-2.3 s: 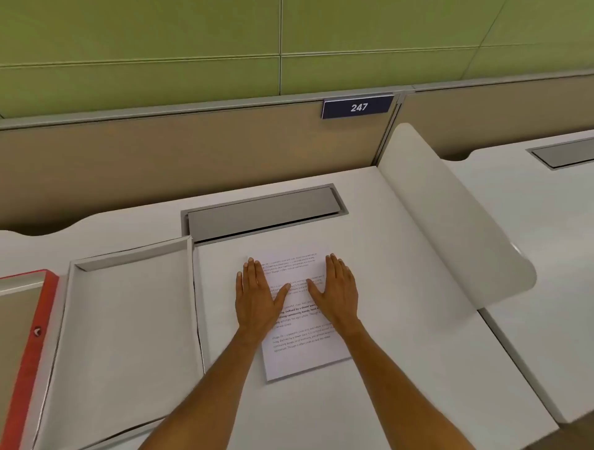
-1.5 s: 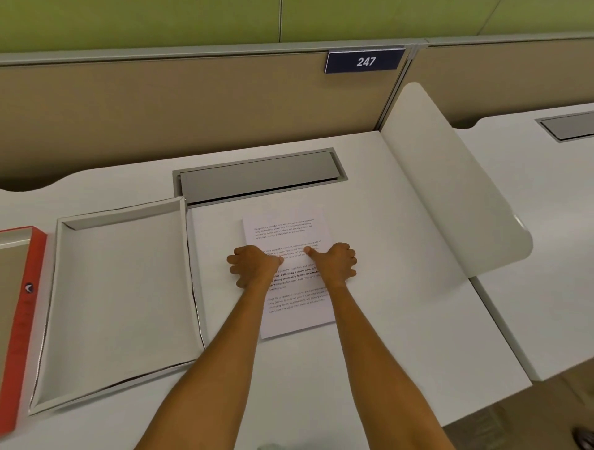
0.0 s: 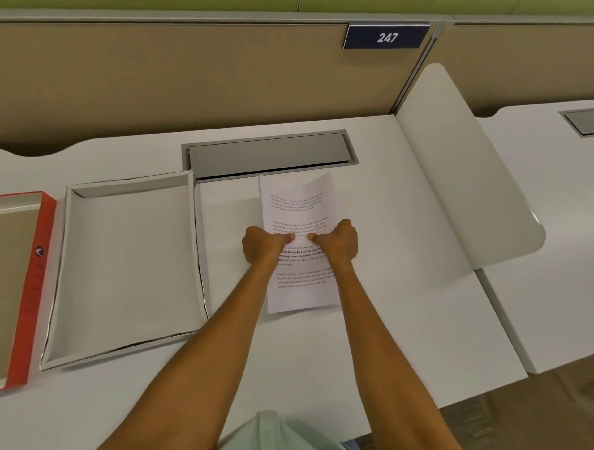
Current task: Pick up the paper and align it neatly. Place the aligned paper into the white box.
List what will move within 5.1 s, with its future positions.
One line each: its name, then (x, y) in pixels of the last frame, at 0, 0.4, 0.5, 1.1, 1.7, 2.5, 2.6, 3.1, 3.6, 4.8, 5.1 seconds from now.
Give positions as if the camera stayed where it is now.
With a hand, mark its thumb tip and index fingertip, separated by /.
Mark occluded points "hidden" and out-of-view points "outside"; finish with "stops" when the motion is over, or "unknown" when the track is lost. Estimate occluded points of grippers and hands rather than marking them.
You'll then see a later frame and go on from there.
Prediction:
stack of printed paper: (301, 243) (313, 198) (316, 198) (311, 207) (303, 201) (229, 231) (216, 233) (142, 252) (124, 255) stops
left hand: (294, 232)/(276, 238) (299, 204)/(272, 204) (297, 206)/(270, 203) (293, 215)/(260, 197) (286, 212)/(262, 200) (214, 222)/(198, 219) (198, 226)/(182, 224) (125, 245)/(112, 245) (99, 250)/(91, 246) (103, 256)/(96, 252) (101, 259)/(88, 257)
right hand: (308, 233)/(336, 230) (321, 205)/(355, 201) (322, 206)/(357, 200) (319, 218)/(358, 201) (313, 213)/(350, 206) (243, 218)/(280, 207) (227, 221)/(265, 210) (156, 239)/(197, 226) (148, 247)/(175, 233) (166, 251)/(169, 244) (162, 255)/(176, 239)

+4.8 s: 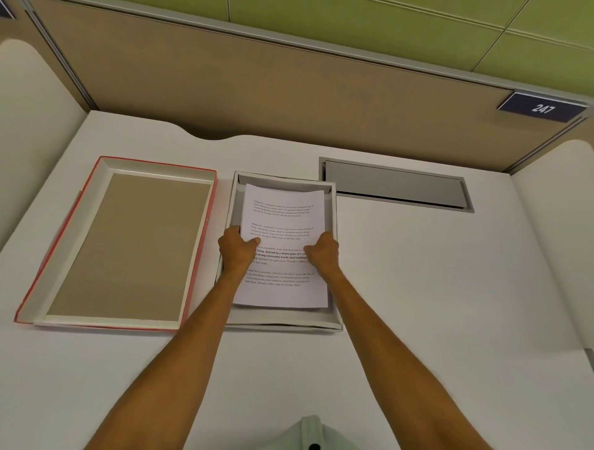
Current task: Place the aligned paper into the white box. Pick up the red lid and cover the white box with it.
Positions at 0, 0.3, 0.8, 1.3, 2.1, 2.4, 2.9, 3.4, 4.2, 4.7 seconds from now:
left hand: (259, 240)/(250, 234) (260, 242)/(246, 237) (267, 241)/(247, 232) (268, 236)/(251, 238) (284, 281)/(282, 280) (282, 281)/(280, 283) (281, 281)/(280, 283) (272, 275)/(276, 286) (94, 238)/(60, 224) (52, 250)/(44, 247)
right hand: (308, 249)/(312, 244) (306, 252)/(317, 240) (302, 239)/(319, 236) (306, 209)/(325, 203) (281, 209)/(284, 189) (277, 209)/(281, 191) (276, 211)/(281, 191) (274, 205)/(280, 185) (186, 258)/(196, 258) (189, 261)/(197, 258)

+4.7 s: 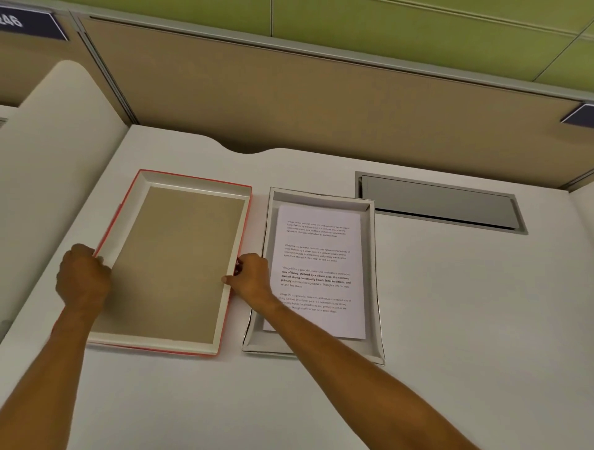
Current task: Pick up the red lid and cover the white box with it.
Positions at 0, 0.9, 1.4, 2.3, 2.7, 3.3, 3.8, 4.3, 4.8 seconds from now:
red box lid: (167, 258) (177, 264) (201, 226) (318, 260) (320, 270) (320, 273) stops
left hand: (94, 267)/(87, 263) (159, 227)/(117, 215) (170, 227)/(174, 240) (258, 237)/(251, 221) (267, 247)/(257, 229) (279, 249)/(257, 224) (306, 259)/(285, 228) stops
right hand: (224, 282)/(233, 279) (135, 201)/(146, 210) (201, 183)/(211, 183) (397, 242)/(378, 265) (391, 260)/(376, 277) (372, 254)/(391, 239) (341, 264)/(365, 238) stops

